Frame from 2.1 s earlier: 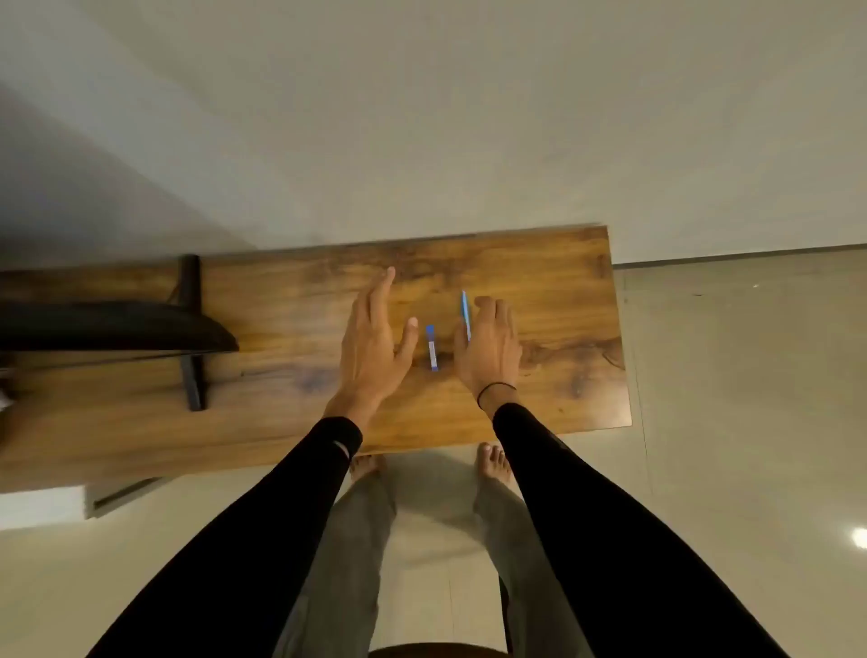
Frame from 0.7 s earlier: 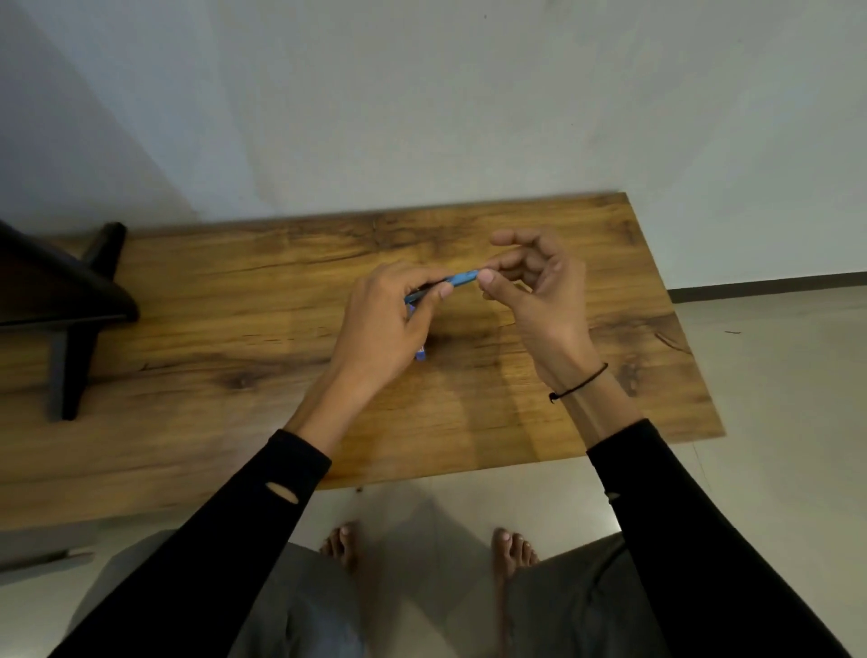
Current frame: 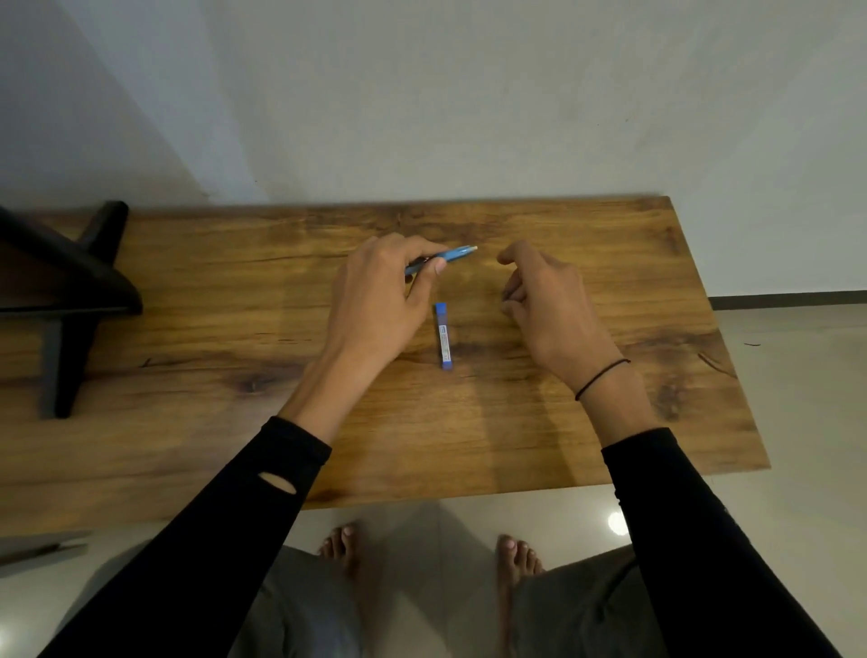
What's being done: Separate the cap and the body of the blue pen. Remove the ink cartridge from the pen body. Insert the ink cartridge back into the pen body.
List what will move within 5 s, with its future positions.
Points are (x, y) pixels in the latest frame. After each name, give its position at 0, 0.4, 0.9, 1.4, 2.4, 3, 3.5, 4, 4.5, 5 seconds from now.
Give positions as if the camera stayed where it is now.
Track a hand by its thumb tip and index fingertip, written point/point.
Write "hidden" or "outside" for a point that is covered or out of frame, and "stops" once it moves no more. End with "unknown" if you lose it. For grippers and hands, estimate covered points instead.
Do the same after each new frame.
blue mechanical pencil: (425, 263) (449, 271) (443, 273) (432, 282) (430, 296) stops
translucent lead refill tube: (444, 339) (444, 339) (444, 339) (444, 339) (458, 312) (476, 303) (501, 288) (453, 282) (467, 289) (477, 277)
small blue tube cap: (440, 309) (440, 309) (440, 309) (440, 309) (442, 290) (421, 271) hidden hidden hidden hidden
tiny white pencil eraser: (473, 248) (499, 259) (512, 286) (525, 312) stops
left hand: (438, 252)/(445, 241) (463, 266)/(472, 253) (453, 265)/(461, 251) (423, 272)/(423, 247) (441, 269)/(443, 271) (427, 260)/(423, 280) (456, 313)/(444, 322) (334, 220)/(471, 216) (334, 239)/(478, 226) (343, 236)/(491, 223)
right hand: (512, 301)/(501, 257) (504, 267)/(504, 260) (544, 263)/(543, 274) (533, 280)/(549, 293) (455, 307)/(471, 299) (472, 294)/(487, 299) (499, 276)/(511, 283) (455, 280)/(464, 284) (507, 275)/(477, 278) (526, 253)/(495, 263)

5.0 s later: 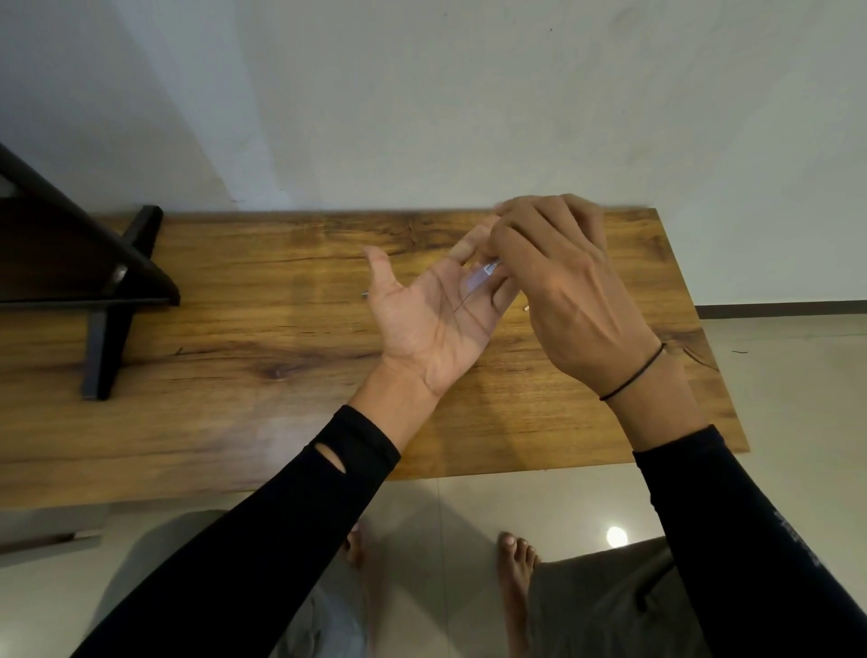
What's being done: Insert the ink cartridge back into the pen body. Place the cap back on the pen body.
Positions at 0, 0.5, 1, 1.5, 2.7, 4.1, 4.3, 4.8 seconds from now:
blue mechanical pencil: (450, 281) (450, 281) (450, 281) hidden (442, 282) (487, 259) (487, 260) (492, 254)
translucent lead refill tube: (486, 271) (539, 232) (491, 332) (492, 341) stops
thin pencil lead: (470, 315) (450, 302) (420, 281) (439, 297) hidden hidden hidden hidden
left hand: (368, 235)/(497, 227) (344, 223)/(479, 209) (313, 209)/(445, 187) (338, 214)/(468, 207) (443, 288)/(441, 268) (502, 259)/(510, 245) stops
right hand: (529, 250)/(502, 259) (545, 218)/(546, 218) (488, 318)/(505, 319) (496, 277)/(488, 262) (537, 235)/(536, 237) (525, 249)/(531, 238) (523, 251)/(528, 239) (551, 306)/(539, 304)

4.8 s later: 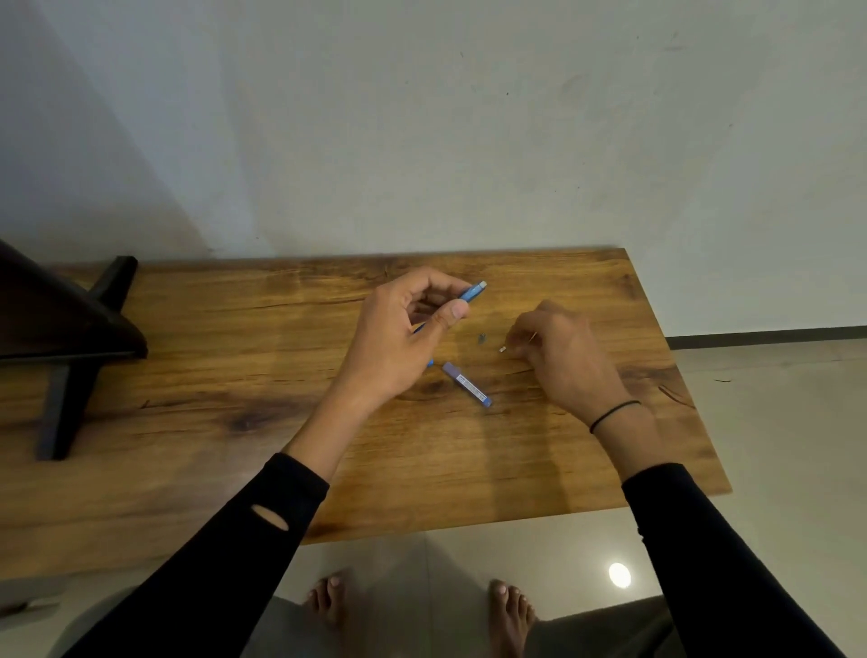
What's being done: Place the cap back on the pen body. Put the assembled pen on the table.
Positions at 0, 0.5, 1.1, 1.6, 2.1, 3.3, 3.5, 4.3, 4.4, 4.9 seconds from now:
blue mechanical pencil: (446, 309) (440, 312) (446, 319) (441, 325) (439, 321) (436, 321) (439, 321) (608, 212) (681, 186) (834, 122)
tiny translucent pencil end cap: (481, 338) (481, 338) (481, 338) (481, 338) (481, 338) (477, 310) (479, 309) (695, 157) (825, 111) outside
tiny white pencil eraser: (503, 350) (497, 328) (490, 298) (486, 308) (484, 309) hidden hidden hidden hidden hidden
left hand: (465, 303)/(472, 287) (458, 308)/(463, 295) (465, 319)/(470, 304) (462, 323)/(467, 310) (459, 326)/(458, 309) (454, 326)/(457, 307) (459, 321)/(465, 303) (533, 249)/(503, 258) (465, 172)/(469, 215) (457, 144)/(456, 176)
right hand: (524, 346)/(513, 345) (511, 318)/(506, 318) (491, 298)/(494, 279) (489, 304)/(503, 277) (485, 313)/(494, 281) (475, 313)/(475, 303) (477, 308)/(475, 306) (678, 157)/(623, 219) (801, 102)/(722, 196) outside

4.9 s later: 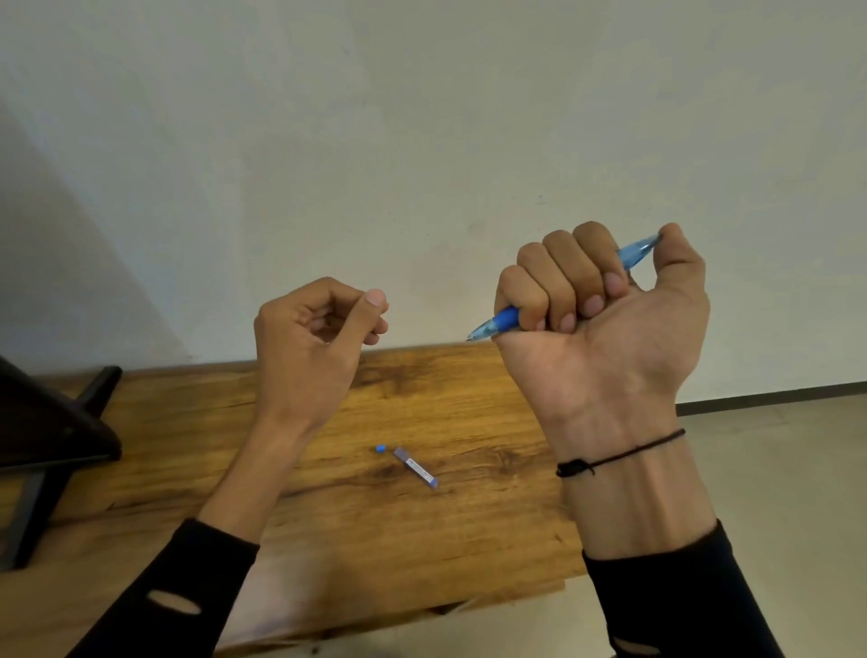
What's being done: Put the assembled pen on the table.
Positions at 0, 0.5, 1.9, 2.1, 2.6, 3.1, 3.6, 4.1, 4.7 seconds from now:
blue mechanical pencil: (566, 288) (577, 283) (451, 334) (442, 352) (439, 411) (433, 435) stops
translucent lead refill tube: (416, 467) (416, 467) (416, 467) (416, 467) (416, 467) (415, 468) (399, 422) (376, 391) (367, 388)
small blue tube cap: (381, 448) (381, 448) (381, 448) (381, 448) (381, 448) (381, 448) (381, 448) (381, 448) (402, 370)
tiny translucent pencil end cap: (654, 239) (667, 233) (482, 283) (471, 303) (435, 389) (429, 393) hidden hidden hidden
left hand: (373, 288)/(377, 307) (377, 293)/(381, 307) (448, 376)/(436, 381) (452, 395)/(437, 406) (402, 387)/(391, 404) (394, 384)/(384, 401) (403, 390)/(403, 397) (381, 374)/(382, 370) (369, 369)/(384, 368)
right hand: (650, 226)/(614, 297) (664, 217)/(632, 293) (434, 322)/(435, 328) (426, 343)/(450, 329) (435, 430)/(456, 406) (397, 457)/(423, 439) (397, 401)/(408, 409) (400, 392)/(396, 379) (402, 371)/(407, 365)

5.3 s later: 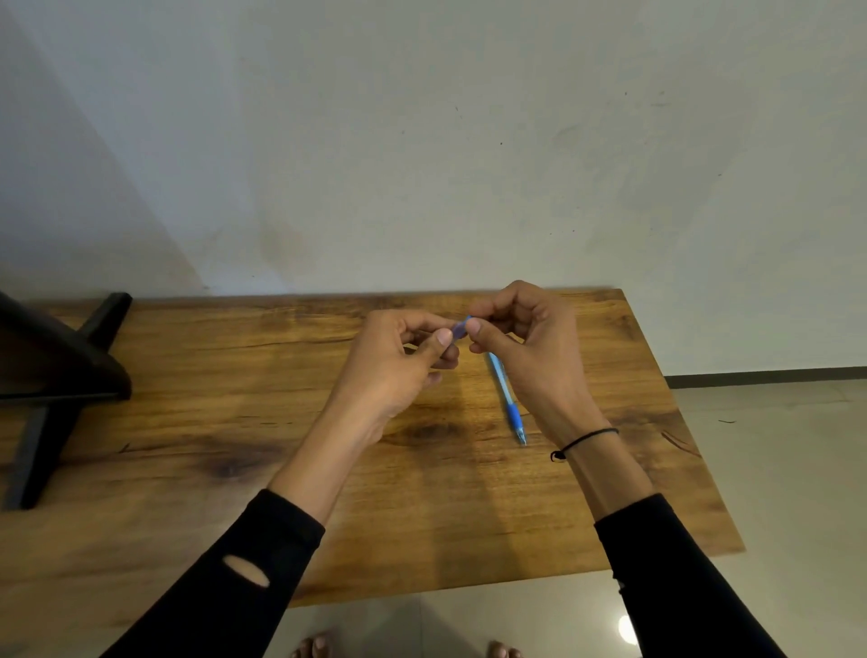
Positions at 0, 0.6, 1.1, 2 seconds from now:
translucent lead refill tube: (442, 345) (435, 350) (454, 402) (453, 402)
small blue tube cap: (467, 324) (442, 320) (447, 371) (445, 372)
left hand: (450, 328)/(466, 330) (435, 325)/(446, 327) (419, 331)/(426, 336) (412, 358)/(411, 364)
right hand: (470, 323)/(477, 319) (427, 364)/(444, 311) (451, 440)/(445, 356) (462, 372)/(463, 378)

